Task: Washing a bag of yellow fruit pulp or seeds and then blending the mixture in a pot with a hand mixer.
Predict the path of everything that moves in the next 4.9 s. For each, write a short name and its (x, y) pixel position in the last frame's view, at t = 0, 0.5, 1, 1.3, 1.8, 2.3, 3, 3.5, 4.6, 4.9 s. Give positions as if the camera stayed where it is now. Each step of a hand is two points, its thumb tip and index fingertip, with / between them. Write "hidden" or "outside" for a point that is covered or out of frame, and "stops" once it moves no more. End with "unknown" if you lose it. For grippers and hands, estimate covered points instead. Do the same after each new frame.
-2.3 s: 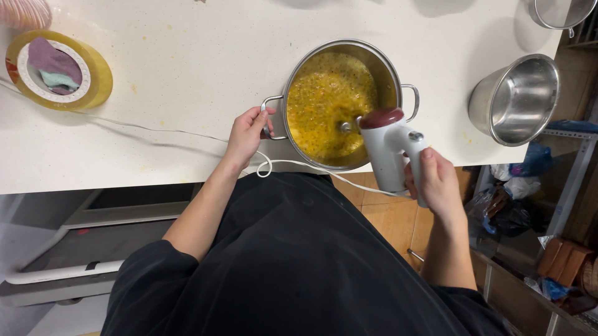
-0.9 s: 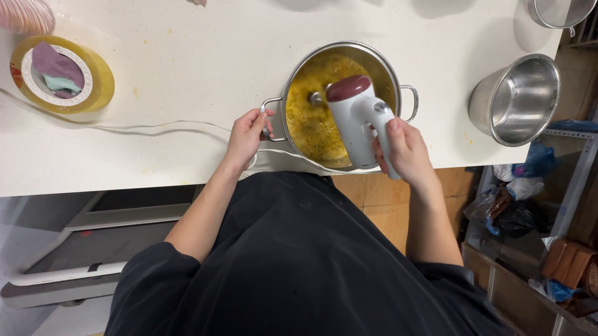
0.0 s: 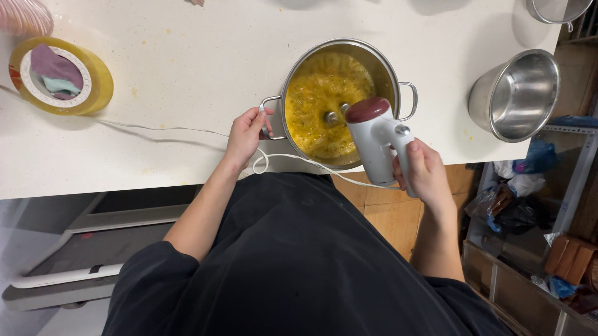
white hand mixer with maroon cap: (378, 142) (385, 140) (379, 142) (380, 141) (374, 133) (377, 140) (359, 162) (359, 171) (378, 172) (375, 170)
stainless steel mixing bowl: (517, 96) (517, 96) (517, 96) (517, 96) (517, 96) (521, 97) (410, 41) (362, 63) (364, 72) (365, 70)
left hand: (264, 112)/(274, 113) (264, 112)/(274, 113) (345, 176)/(350, 168) (379, 183)/(374, 153) (380, 156)/(367, 149) (387, 151)/(366, 147) (366, 183)/(352, 171) (368, 198)/(351, 188) (392, 197)/(376, 184) (385, 195)/(372, 178)
right hand: (413, 141)/(395, 158) (423, 136)/(399, 145) (412, 144)/(392, 152) (384, 172)/(376, 151) (432, 187)/(407, 158) (521, 129)/(510, 135) (468, 62)/(468, 43) (422, 84)/(415, 68) (434, 69)/(421, 67) (434, 68)/(420, 64)

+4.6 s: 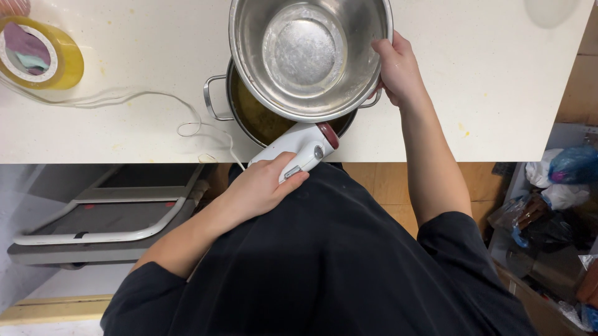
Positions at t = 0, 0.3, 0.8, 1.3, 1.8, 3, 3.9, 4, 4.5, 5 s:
white hand mixer with maroon cap: (297, 152) (298, 150) (275, 155) (265, 159) (261, 153) (244, 152) (227, 146) (226, 145) (214, 132) (218, 137)
stainless steel mixing bowl: (310, 47) (310, 44) (312, 46) (317, 44) (307, 47) (315, 61) (312, 67) stops
left hand: (306, 179)/(299, 166) (306, 177)/(298, 160) (286, 186)/(274, 163) (268, 189)/(262, 167) (263, 181)/(260, 162) (243, 185)/(239, 166) (221, 176)/(216, 155) (221, 176)/(215, 155) (208, 163)/(203, 142) (211, 165)/(214, 147)
right hand: (378, 41)/(367, 40) (377, 39)/(366, 36) (377, 45)/(365, 41) (381, 56)/(372, 38) (364, 63)/(364, 55) (316, 131)/(312, 129) (308, 136)/(305, 133) stops

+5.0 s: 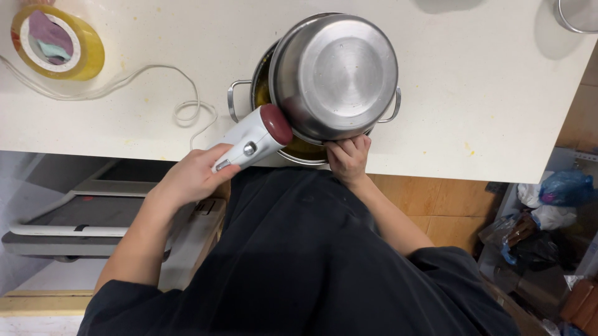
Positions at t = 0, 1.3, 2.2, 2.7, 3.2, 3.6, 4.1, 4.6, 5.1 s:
white hand mixer with maroon cap: (246, 142) (277, 169) (286, 167) (263, 159) (250, 138) (251, 132) (257, 131) (266, 140) (274, 142)
stainless steel mixing bowl: (335, 77) (323, 75) (324, 73) (326, 71) (332, 68) (338, 66) (342, 63) (341, 64) (346, 61)
left hand: (238, 169)/(240, 151) (273, 201)/(270, 177) (291, 201)/(283, 175) (270, 191)/(260, 164) (254, 173)/(243, 146) (245, 163)/(239, 142) (246, 160)/(248, 145) (254, 169)/(261, 152) (265, 169)/(267, 155)
right hand: (329, 145)/(327, 142) (325, 145)/(323, 141) (323, 144)/(325, 137) (326, 140)/(323, 137) (328, 138)/(325, 135) (330, 135)/(327, 133) (333, 132)/(330, 130) (331, 133)/(330, 131) (337, 130)/(335, 129)

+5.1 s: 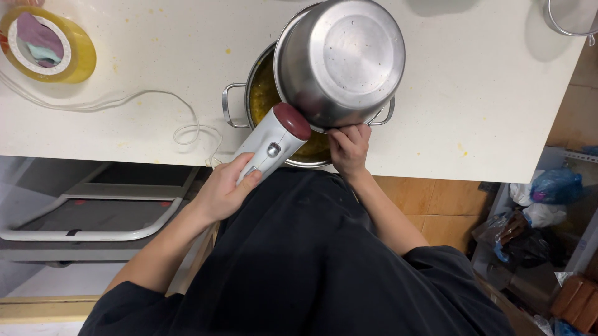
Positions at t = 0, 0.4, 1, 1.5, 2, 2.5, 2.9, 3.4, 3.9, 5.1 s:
white hand mixer with maroon cap: (268, 147) (274, 144) (276, 141) (273, 144) (282, 148) (289, 137) (295, 129) (294, 123) (288, 123) (279, 169)
stainless steel mixing bowl: (340, 64) (344, 58) (345, 57) (337, 57) (336, 47) (331, 47) (329, 48) (335, 55) (353, 77) (309, 103)
left hand: (259, 174)/(261, 159) (262, 175)/(268, 157) (262, 171)/(270, 156) (258, 175)/(266, 157) (276, 177)/(281, 161) (291, 167)/(289, 146) (293, 153)/(291, 136) (297, 141)/(295, 131) (297, 136)/(297, 130) (275, 142)/(292, 148)
right hand: (331, 133)/(330, 132) (333, 128)/(334, 127) (332, 127)/(332, 125) (329, 126)/(331, 123) (339, 112)/(341, 106) (341, 106)/(345, 100) (343, 105)/(349, 101) (352, 118)/(357, 114) (351, 149)/(356, 151) (328, 169)/(354, 146)

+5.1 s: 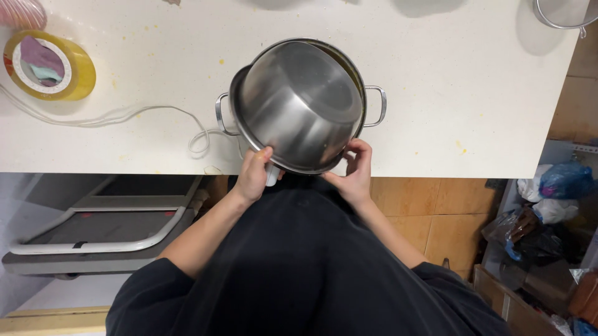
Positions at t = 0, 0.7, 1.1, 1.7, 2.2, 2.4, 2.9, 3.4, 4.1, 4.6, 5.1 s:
white hand mixer with maroon cap: (272, 174) (280, 173) (279, 173) (278, 174) (280, 150) (291, 132) (295, 136) (297, 129) (293, 137) (301, 134) (290, 128)
stainless steel mixing bowl: (298, 107) (298, 104) (315, 100) (316, 98) (332, 87) (358, 73) (326, 54) (309, 34) (316, 64) (320, 58) (329, 49)
left hand: (266, 148)/(284, 153) (274, 151)/(289, 165) (287, 166)/(301, 147) (294, 172)/(297, 157) (296, 160)/(300, 147) (293, 156)/(298, 144) (299, 159)/(300, 153) (296, 159)/(300, 145) (297, 159)/(299, 147) (306, 154)/(310, 145) (287, 131)/(290, 132)
right hand: (321, 172)/(345, 148) (372, 127)/(356, 117) (359, 115)/(344, 109) (360, 108)/(344, 101) (376, 103)/(362, 97) (393, 92)/(377, 86) (374, 69)/(360, 61) (363, 49)/(349, 42) (370, 88)/(355, 85) (379, 84)/(363, 78) (389, 72)/(374, 64)

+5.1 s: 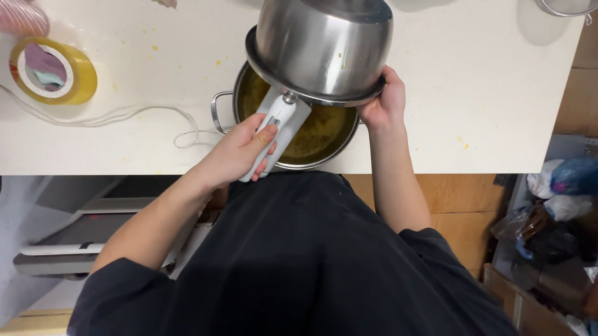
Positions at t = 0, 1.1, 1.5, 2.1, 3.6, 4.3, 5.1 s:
white hand mixer with maroon cap: (279, 123) (290, 115) (269, 117) (276, 133) (282, 125) (299, 142) (277, 126)
stainless steel mixing bowl: (320, 45) (324, 44) (314, 48) (310, 55) (310, 48) (307, 57) (307, 41)
left hand: (275, 125)/(281, 127) (290, 128)/(295, 122) (264, 125)/(272, 128) (272, 148)/(280, 144) (278, 139)/(284, 134) (297, 156)/(303, 148) (272, 144)/(277, 135)
right hand: (382, 65)/(366, 58) (381, 65)/(365, 56) (374, 64)/(360, 57) (372, 71)/(357, 65) (372, 69)/(356, 60) (368, 73)/(352, 67) (373, 54)/(356, 45)

